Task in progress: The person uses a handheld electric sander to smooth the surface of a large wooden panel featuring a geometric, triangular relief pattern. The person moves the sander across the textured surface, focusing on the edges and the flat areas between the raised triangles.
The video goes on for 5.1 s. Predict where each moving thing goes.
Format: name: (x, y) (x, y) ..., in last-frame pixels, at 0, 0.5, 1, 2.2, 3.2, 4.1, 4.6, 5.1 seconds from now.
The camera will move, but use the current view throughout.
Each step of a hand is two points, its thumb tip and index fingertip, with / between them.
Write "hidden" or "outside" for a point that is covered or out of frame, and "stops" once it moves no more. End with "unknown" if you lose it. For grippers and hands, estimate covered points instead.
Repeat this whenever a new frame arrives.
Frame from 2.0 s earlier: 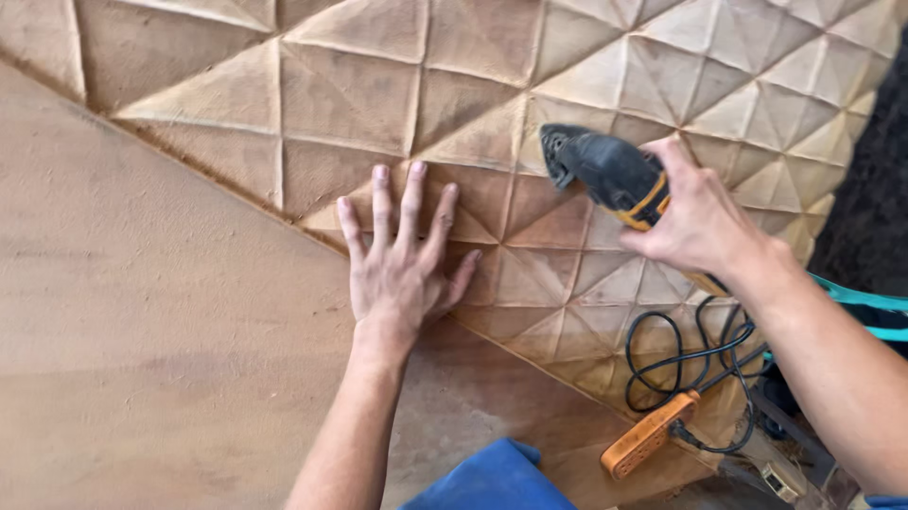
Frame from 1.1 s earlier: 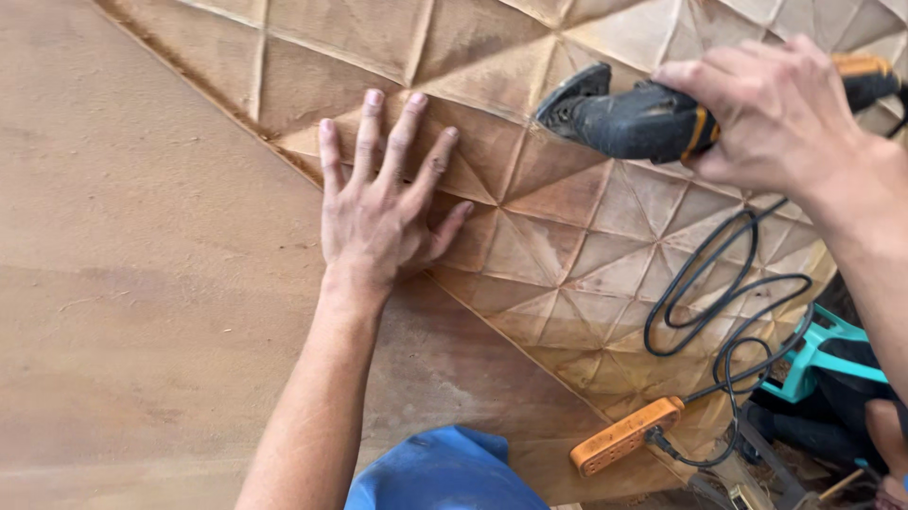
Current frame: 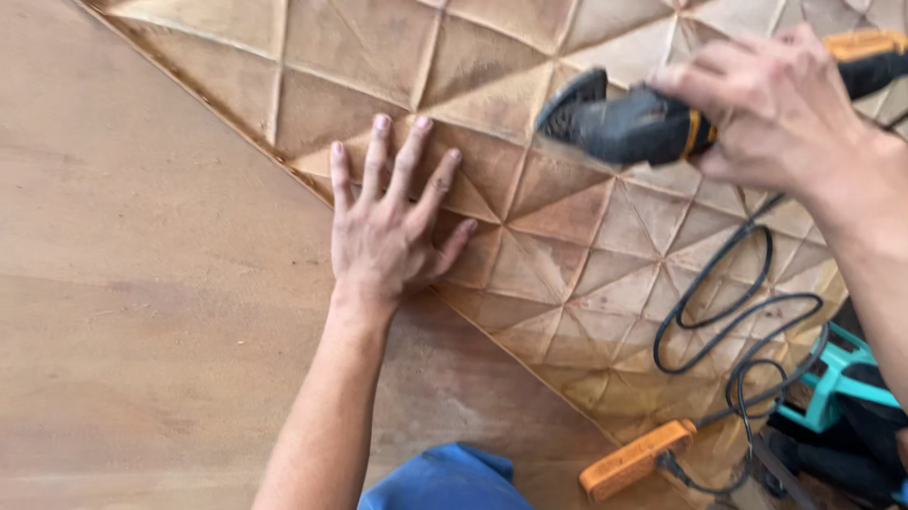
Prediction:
orange and black electric sander: (702, 116) (711, 120) (733, 137) (692, 141) (728, 445) (748, 449) (738, 350) (693, 228)
left hand: (471, 218)/(457, 145) (472, 222)/(455, 150) (473, 222)/(456, 151) (472, 223)/(457, 152) (467, 221)/(451, 143) (539, 140)/(501, 63) (515, 206)/(507, 144) (512, 270)/(491, 191)
right hand: (708, 136)/(658, 86) (710, 138)/(670, 86) (721, 154)/(694, 95) (682, 177)/(690, 95) (706, 461)/(725, 408) (714, 467)/(699, 406) (713, 376)/(745, 293) (691, 240)/(637, 188)

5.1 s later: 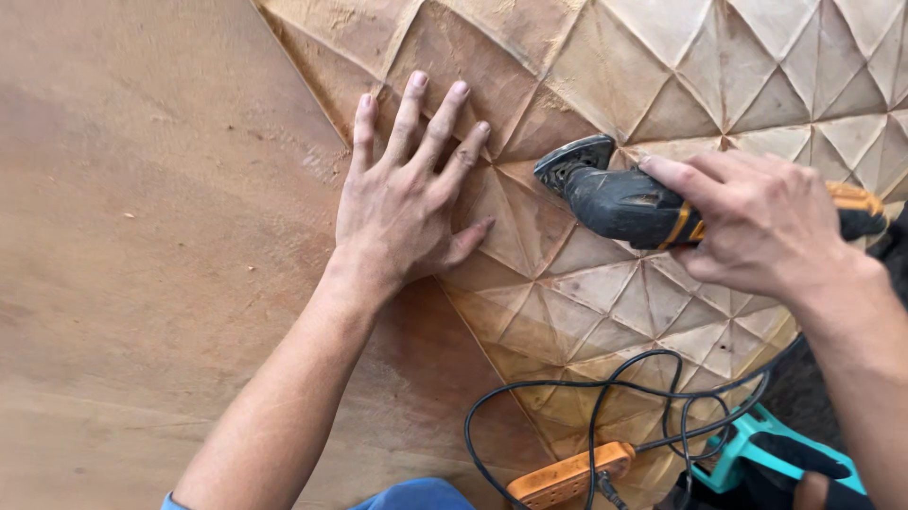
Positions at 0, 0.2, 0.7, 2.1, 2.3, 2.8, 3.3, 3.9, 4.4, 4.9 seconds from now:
orange and black electric sander: (691, 213) (676, 194) (674, 193) outside outside outside outside (855, 214) (700, 164) (703, 163)
left hand: (488, 225)/(487, 122) (483, 236)/(476, 125) (490, 241)/(477, 113) outside outside outside outside outside/(778, 248) (829, 159)/(641, 182) (844, 171)/(657, 178)
right hand: (683, 231)/(644, 154) (672, 216)/(636, 145) (669, 218)/(628, 150) outside outside outside outside (859, 190)/(811, 184) (681, 176)/(654, 164) (668, 189)/(663, 167)

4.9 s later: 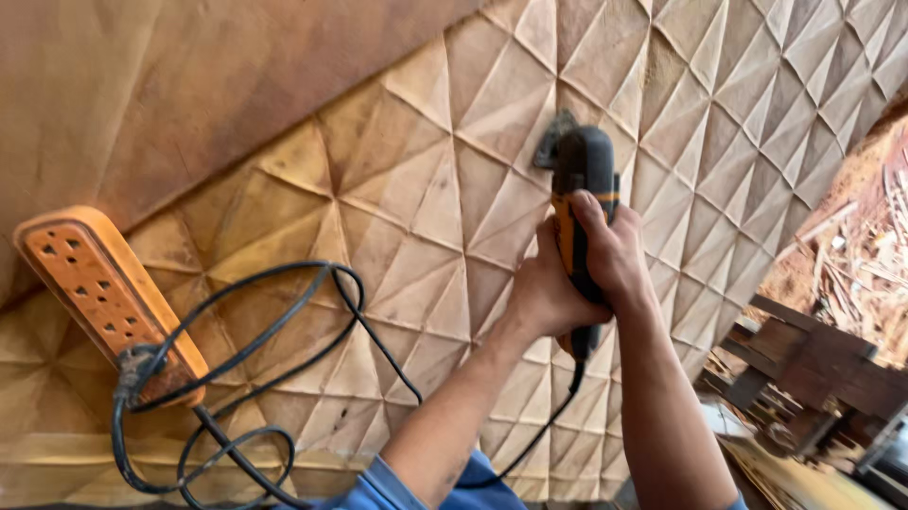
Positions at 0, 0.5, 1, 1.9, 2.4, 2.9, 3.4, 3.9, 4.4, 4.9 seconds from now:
orange and black electric sander: (583, 224) (570, 237) (574, 221) (563, 224) (560, 236) (588, 251) (609, 243) (584, 228) (585, 205) (581, 244)
left hand: (606, 309)/(545, 216) (609, 310)/(543, 220) (591, 305)/(541, 216) (563, 319)/(526, 230) (571, 331)/(520, 240) (593, 360)/(562, 285) (462, 241)/(441, 179) (463, 243)/(442, 180) (462, 247)/(442, 186) (468, 236)/(444, 174)
right hand: (570, 199)/(558, 212) (565, 206)/(559, 223) (582, 196)/(557, 205) (573, 207)/(548, 222) (578, 203)/(553, 202) (564, 268)/(606, 215) (581, 264)/(616, 208) (560, 251)/(595, 200) stops

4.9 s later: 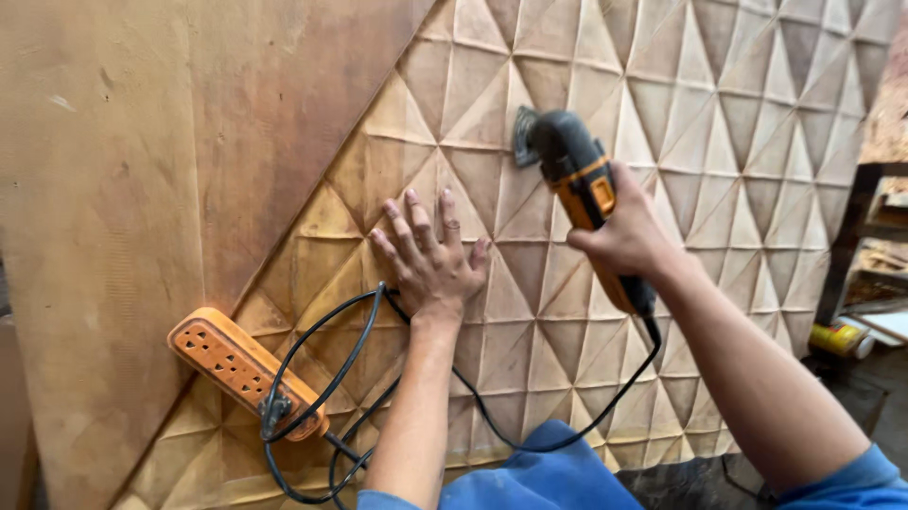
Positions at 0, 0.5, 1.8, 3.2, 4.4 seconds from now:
orange and black electric sander: (589, 198) (577, 168) (549, 195) (593, 148) (580, 176)
right hand: (567, 219)/(590, 154) (562, 210)/(585, 150) (526, 226)/(563, 182) (570, 191)/(601, 146) (565, 213)/(587, 163)

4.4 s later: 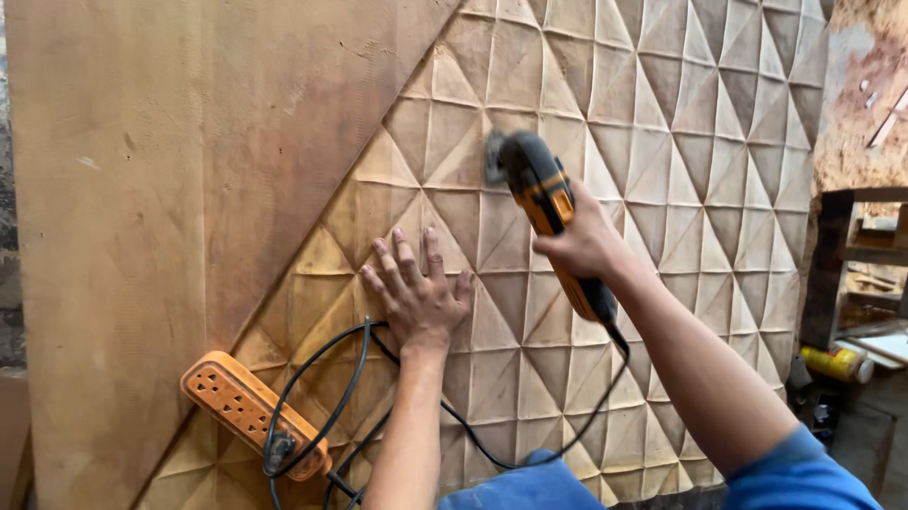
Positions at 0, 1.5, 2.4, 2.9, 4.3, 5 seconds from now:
orange and black electric sander: (550, 213) (555, 190) (528, 185) outside outside outside
left hand: (464, 272)/(428, 233) (467, 269)/(429, 229) (466, 269)/(428, 230) (467, 278)/(432, 228) outside outside
right hand: (539, 246)/(556, 201) (541, 218)/(559, 172) (514, 217)/(541, 181) outside outside outside

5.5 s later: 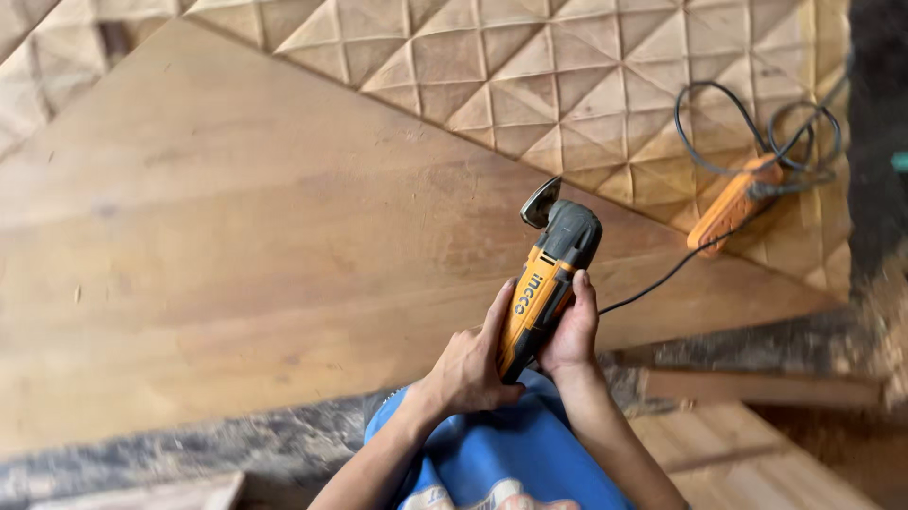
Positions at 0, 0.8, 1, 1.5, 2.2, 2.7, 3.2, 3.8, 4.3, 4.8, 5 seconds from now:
orange and black electric sander: (543, 288) (561, 211) (577, 217) (579, 217) (669, 205) (656, 161) (666, 153) (648, 157) (609, 145) (581, 146) (581, 135)
left hand: (515, 392)/(499, 282) (549, 273)/(527, 198) (558, 275)/(543, 200) (582, 288)/(545, 210) (569, 147)/(555, 94) (510, 128)/(504, 91) (508, 125)/(501, 95) (506, 127)/(502, 96) (506, 130)/(500, 94) (485, 124)/(487, 93) (487, 130)/(487, 97)
right hand: (584, 277)/(542, 260) (567, 206)/(557, 206) (578, 210)/(571, 206) (553, 225)/(562, 216) (649, 213)/(650, 196) (636, 168)/(638, 156) (648, 157)/(654, 142) (626, 161)/(652, 132) (586, 149)/(623, 117) (561, 141)/(601, 108) (557, 140)/(604, 105)

